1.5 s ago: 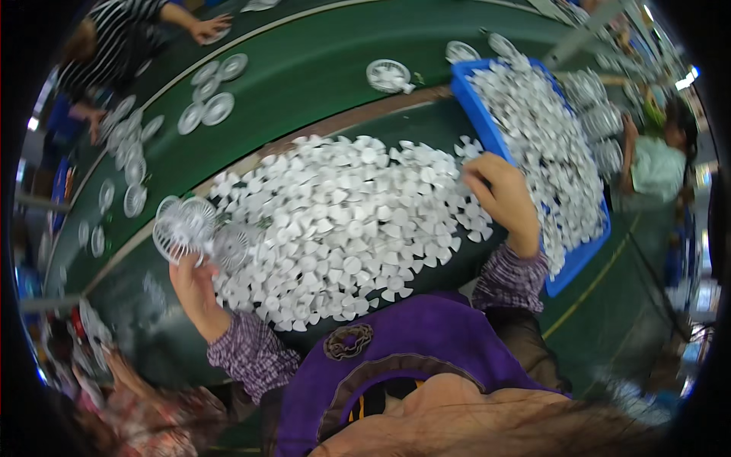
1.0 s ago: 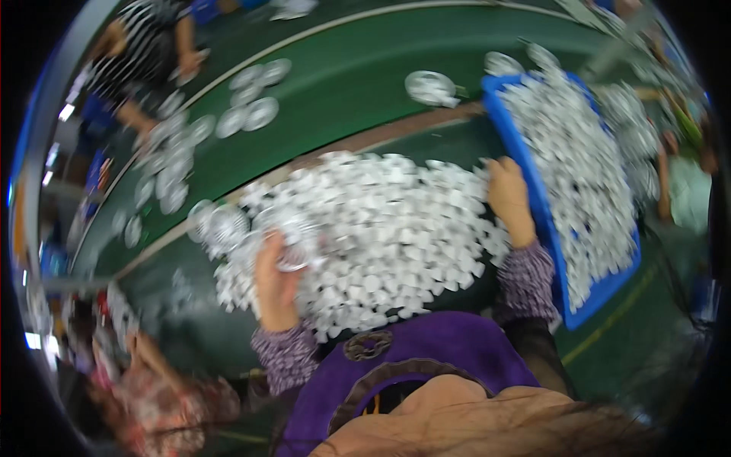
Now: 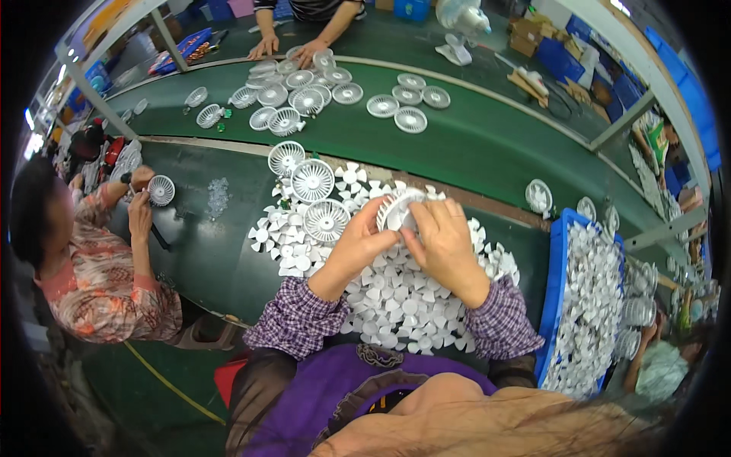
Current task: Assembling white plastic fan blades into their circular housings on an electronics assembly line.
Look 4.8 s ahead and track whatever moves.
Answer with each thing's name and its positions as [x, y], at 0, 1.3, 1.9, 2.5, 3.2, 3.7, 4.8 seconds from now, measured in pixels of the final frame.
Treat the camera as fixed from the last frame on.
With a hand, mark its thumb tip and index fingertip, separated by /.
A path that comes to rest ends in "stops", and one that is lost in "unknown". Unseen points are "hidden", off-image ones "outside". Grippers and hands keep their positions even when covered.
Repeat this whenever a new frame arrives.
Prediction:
white round fan housing: [402, 214] [433, 202] [552, 174] stops
white round fan housing: [286, 121] [286, 121] [286, 121] [337, 125] [311, 170] [346, 213] [397, 221]
white plastic fan blade: [403, 214] [433, 202] [552, 174] stops
white plastic fan blade: hidden hidden hidden hidden [456, 243] [460, 240] [411, 218]
left hand: [399, 235]/[400, 198] [375, 222]/[368, 192] [288, 122]/[280, 128] [316, 127]/[309, 124] [302, 182]/[312, 175] [345, 217]/[344, 203] [398, 220]/[391, 201]
right hand: [413, 232]/[415, 206] [439, 201]/[441, 188] [470, 238]/[477, 226] [466, 247]/[473, 236] [460, 246]/[460, 233] [460, 248]/[462, 228] [415, 227]/[424, 205]

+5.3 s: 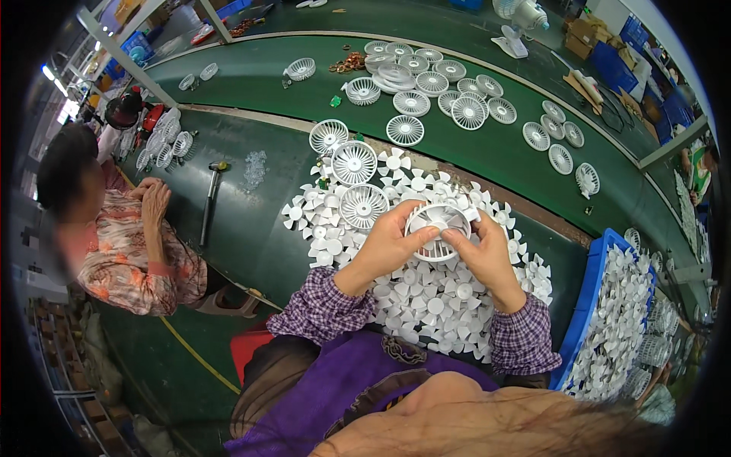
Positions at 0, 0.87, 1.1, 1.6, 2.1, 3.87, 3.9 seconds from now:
white round fan housing: [439, 232] [533, 175] stops
white round fan housing: [362, 90] [371, 91] [378, 102] [346, 129] [372, 233] [439, 218] [440, 218]
white plastic fan blade: [440, 230] [533, 174] stops
left hand: [437, 230]/[435, 211] [363, 114]/[360, 109] [362, 97]/[362, 104] [310, 135]/[322, 131] [342, 237]/[345, 206] [424, 232]/[431, 202] [424, 233]/[432, 201]
right hand: [447, 236]/[450, 222] [530, 217]/[531, 231] [528, 219]/[529, 234] [503, 219]/[516, 202] [487, 218]/[494, 212] [503, 234]/[512, 214] [491, 237]/[500, 217]

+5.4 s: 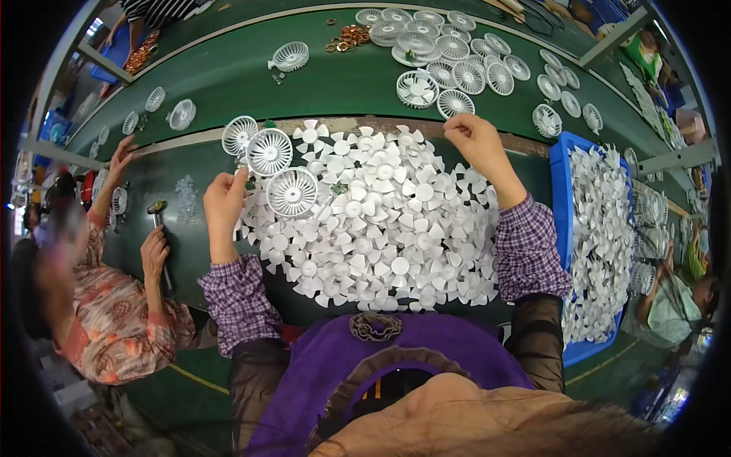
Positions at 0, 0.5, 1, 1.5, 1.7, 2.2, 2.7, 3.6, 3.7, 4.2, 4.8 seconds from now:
white round fan housing: [270, 152] [261, 150] [265, 168] [318, 177] [324, 178] [346, 171] [356, 185] [509, 101] stops
white round fan housing: [290, 56] [290, 56] [290, 56] [290, 56] [290, 56] [290, 56] [290, 56] [290, 56] [290, 56] [393, 50] [313, 62]
white plastic fan blade: hidden hidden [460, 142] [467, 142] [463, 141] [399, 147] [358, 184] [509, 101] stops
left hand: [244, 169]/[242, 188] [247, 162]/[251, 172] [261, 188]/[270, 169] [306, 193]/[315, 167] [308, 185]/[318, 165] [341, 190]/[343, 162] [365, 180]/[358, 159] [330, 184]/[337, 175] [326, 160]/[330, 153] [404, 67]/[389, 55] [300, 71]/[302, 71]
right hand: [449, 133]/[450, 129] [424, 161]/[434, 151] [464, 152]/[470, 144] [471, 147]/[473, 139] [466, 146]/[470, 139] [417, 160]/[419, 135] [382, 188]/[383, 163] [491, 165]/[486, 149] [485, 184]/[474, 164] [470, 185]/[468, 161] [486, 174]/[479, 159]

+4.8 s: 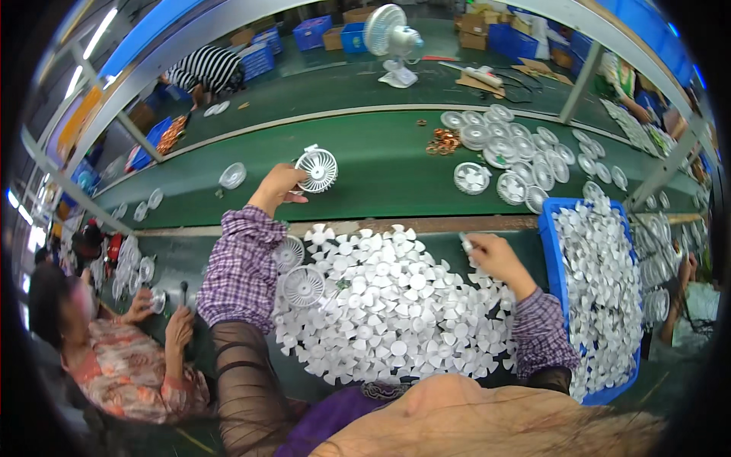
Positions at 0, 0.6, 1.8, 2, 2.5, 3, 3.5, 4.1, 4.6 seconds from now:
white round fan housing: [315, 170] [272, 286] [378, 265] [378, 265] [400, 267] [455, 177] stops
white round fan housing: [287, 197] [287, 197] [287, 197] [287, 197] [287, 197] [287, 197] [287, 197] [339, 179] [310, 282]
white plastic fan blade: [468, 246] [469, 237] [391, 258] [394, 259] [404, 264] [456, 177] stops
left hand: [305, 179]/[307, 178] [272, 279]/[281, 271] [362, 277]/[355, 254] [356, 276]/[349, 257] [365, 285]/[357, 266] [338, 288]/[348, 284] [334, 187]/[331, 193] [315, 191]/[322, 186] [279, 290]/[292, 278]
right hand: [474, 254]/[467, 242] [471, 239]/[469, 224] [368, 277]/[360, 257] [373, 280]/[370, 257] [373, 282]/[369, 263] [455, 206]/[461, 195] [488, 232]/[501, 249] [483, 239]/[492, 248] [508, 272]/[502, 257]

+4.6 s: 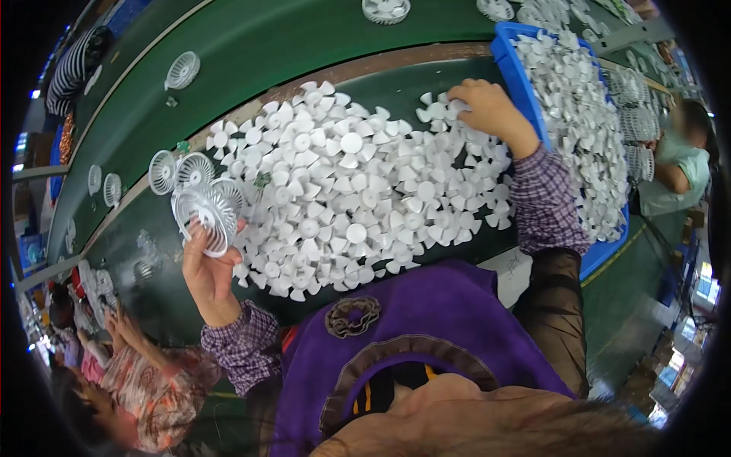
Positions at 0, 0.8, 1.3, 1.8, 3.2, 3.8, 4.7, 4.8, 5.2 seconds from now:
white round fan housing: [206, 219] [278, 175] [266, 178] [305, 188] [407, 3] stops
white round fan housing: [182, 71] [182, 71] [182, 71] [182, 71] [182, 71] [182, 71] [287, 19] [289, 31] [246, 37]
white plastic fan blade: [457, 110] [324, 154] [302, 149] [325, 164] [407, 3] stops
white plastic fan blade: hidden hidden hidden hidden hidden [463, 117] [471, 104] [469, 106] [481, 114]
left hand: [196, 234]/[204, 211] [302, 189]/[291, 142] [298, 168]/[276, 146] [312, 183]/[293, 158] [327, 295]/[334, 284] [311, 300]/[317, 285] [294, 22]/[289, 34] [281, 38]/[275, 42] [235, 54]/[239, 53]
right hand: [465, 114]/[454, 97] [340, 168]/[329, 137] [309, 171]/[289, 152] [321, 175]/[314, 151] [492, 209]/[521, 190] [468, 135]/[473, 123] [466, 114]/[477, 101] [468, 116]/[478, 102] [484, 122]/[491, 107]

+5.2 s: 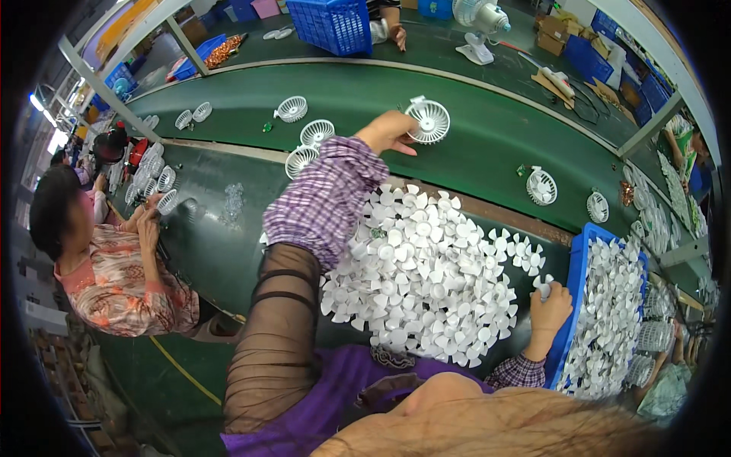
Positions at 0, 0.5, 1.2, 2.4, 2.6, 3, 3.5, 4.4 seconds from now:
white round fan housing: [427, 121] [449, 211] [431, 247] [516, 177] stops
white round fan housing: [291, 109] [291, 109] [291, 109] [291, 109] [291, 109] [291, 109] [291, 109] [387, 119]
white plastic fan blade: [544, 286] [470, 235] [464, 260] [516, 177] stops
white plastic fan blade: hidden hidden [544, 257] [523, 248] [522, 240] [427, 123] hidden hidden
left hand: [418, 131]/[419, 131] [436, 227]/[455, 202] [435, 256]/[439, 229] [515, 253]/[524, 232] [512, 245]/[516, 233] [402, 132]/[391, 111] outside [385, 133]/[381, 129]
right hand: [541, 293]/[552, 284] [469, 243]/[484, 222] [446, 265]/[460, 234] [532, 277]/[541, 262] [528, 272]/[538, 260] [532, 273]/[543, 262] [533, 267]/[543, 260] [534, 265]/[545, 254]

